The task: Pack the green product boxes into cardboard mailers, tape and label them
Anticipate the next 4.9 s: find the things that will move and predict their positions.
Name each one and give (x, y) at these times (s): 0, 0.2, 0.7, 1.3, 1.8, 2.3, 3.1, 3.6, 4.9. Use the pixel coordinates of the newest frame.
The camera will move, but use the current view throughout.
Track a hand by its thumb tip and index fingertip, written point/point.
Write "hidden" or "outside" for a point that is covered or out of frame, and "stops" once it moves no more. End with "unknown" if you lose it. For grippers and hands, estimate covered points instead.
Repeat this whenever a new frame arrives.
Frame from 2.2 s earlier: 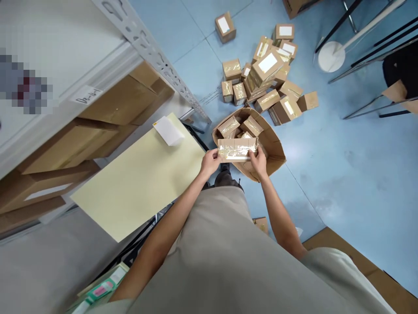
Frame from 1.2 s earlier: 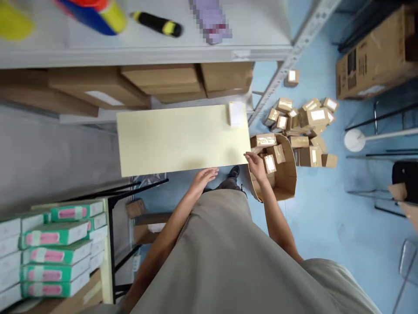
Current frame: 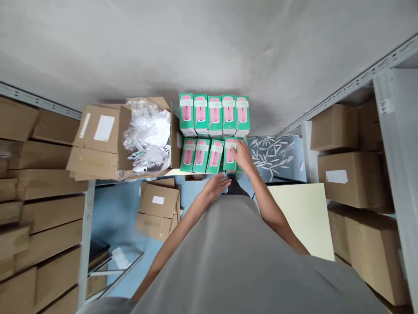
green and pink product box: (230, 154) (230, 154) (233, 161) (267, 213) (310, 253) (335, 280) (336, 258) (335, 246) (355, 272)
left hand: (226, 175)/(223, 175) (228, 171)/(226, 169) (229, 176)/(227, 176) (247, 210)/(252, 207) (325, 263)/(329, 255) (376, 288)/(370, 276) (358, 256)/(352, 242) (344, 252)/(348, 227) (343, 268)/(328, 254)
right hand: (232, 147)/(230, 141) (234, 142)/(230, 136) (239, 153)/(235, 144) (267, 227)/(282, 217) (299, 261)/(308, 258) (334, 299)/(324, 278) (332, 279)/(321, 268) (333, 267)/(332, 264) (376, 307)/(363, 284)

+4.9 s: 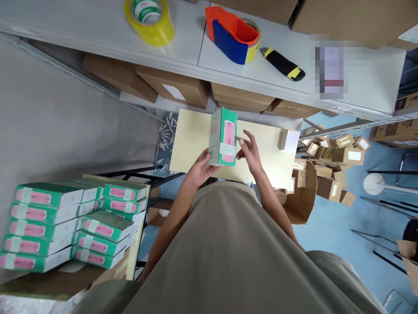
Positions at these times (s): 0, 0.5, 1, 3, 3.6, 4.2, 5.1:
green and pink product box: (223, 137) (227, 143) (226, 141) (188, 136) (187, 130) stops
left hand: (211, 152)/(214, 150) (217, 161)/(216, 152) (221, 161)/(219, 152) (187, 150)/(181, 143) (176, 151)/(173, 147) (126, 269)/(131, 269) outside
right hand: (240, 140)/(241, 130) (238, 129)/(239, 121) unknown

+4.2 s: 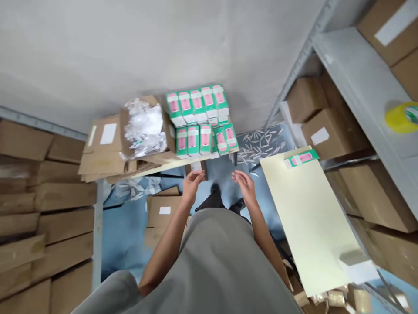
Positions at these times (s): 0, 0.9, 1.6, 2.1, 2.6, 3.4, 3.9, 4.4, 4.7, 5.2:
cardboard mailer with white labels: (103, 147) (63, 150) (41, 147) (47, 99) (261, 202) (366, 234) (361, 226) (379, 240) (384, 243) (378, 234)
left hand: (206, 172)/(201, 174) (111, 170)/(112, 177) (82, 163)/(79, 169) (92, 153)/(92, 151) (225, 174)/(225, 172) (319, 192)/(321, 188) (326, 198)/(321, 186) unknown
right hand: (236, 175)/(235, 172) (120, 184)/(129, 183) (99, 184)/(112, 183) (149, 175)/(161, 171) (290, 244)/(303, 240) (331, 253)/(329, 254) (366, 259)/(347, 247) (345, 245)/(353, 238) (341, 243)/(350, 238) (342, 242)/(352, 237)

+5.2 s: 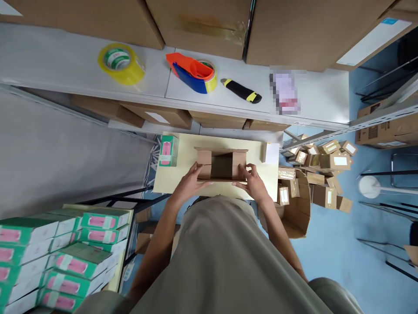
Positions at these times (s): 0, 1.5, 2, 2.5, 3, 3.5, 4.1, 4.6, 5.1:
cardboard mailer with white labels: (221, 166) (214, 167) (213, 167) (220, 170) (216, 172) stops
orange and blue tape dispenser: (192, 73) (192, 73) (192, 73) (192, 73) (192, 73) (192, 73) (191, 75) (199, 158) (207, 178)
left hand: (212, 181)/(204, 164) (193, 157)/(201, 162) (194, 155)/(199, 159) (202, 159)/(206, 163) (197, 163)/(196, 164) (183, 139)/(186, 133) (161, 125)/(163, 110) (190, 176)/(190, 171) (191, 174)/(199, 163)
right hand: (233, 181)/(237, 164) (241, 162)/(236, 160) (238, 167)/(238, 161) (241, 167)/(239, 164) (236, 166)/(233, 166) (221, 136)/(223, 128) (192, 89)/(197, 79) (187, 175)/(198, 168) (205, 192)/(214, 184)

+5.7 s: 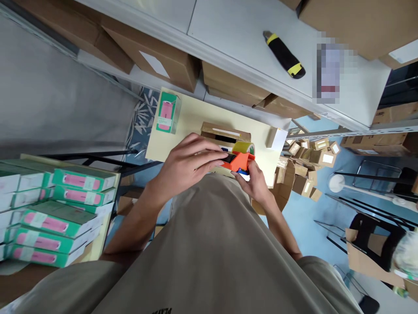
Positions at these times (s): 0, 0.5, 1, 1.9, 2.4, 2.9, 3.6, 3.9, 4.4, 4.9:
orange and blue tape dispenser: (239, 160) (231, 164) (228, 164) (227, 143) (227, 145) (250, 149) (263, 153) (268, 126) (224, 18) (228, 20)
left hand: (222, 161)/(228, 158) (218, 163)/(220, 154) (204, 145)/(203, 146) (196, 135)/(194, 137) (201, 130)/(202, 123) (206, 128)/(209, 128) (209, 127)/(209, 125) (228, 118)/(234, 110) (226, 52)/(234, 34) (204, 139)/(201, 143)
right hand: (232, 174)/(235, 165) (228, 177)/(232, 167) (226, 169)/(240, 171) (221, 146)/(234, 148) (222, 148)/(232, 150) (245, 154)/(256, 157) (253, 156)/(255, 156) (263, 134)/(270, 130) (229, 35)/(229, 14) (239, 145)/(248, 142)

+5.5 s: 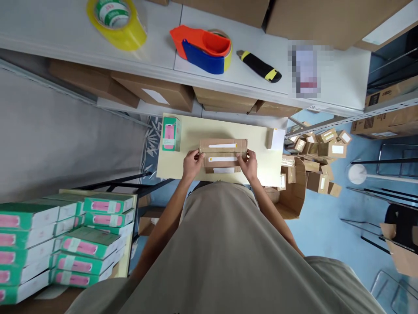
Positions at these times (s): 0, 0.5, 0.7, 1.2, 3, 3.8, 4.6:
cardboard mailer with white labels: (223, 155) (220, 149) (220, 149) (222, 144) (109, 234) (6, 312) outside
left hand: (203, 153)/(202, 152) (199, 163)/(201, 156) (197, 152)/(197, 143) (189, 149)/(197, 153) (77, 268)/(66, 259) outside outside
right hand: (239, 153)/(244, 150) (239, 158)/(238, 160) (245, 150)/(243, 150) (252, 156)/(243, 157) (135, 216)/(149, 199) (13, 274)/(56, 247) outside/(4, 272)

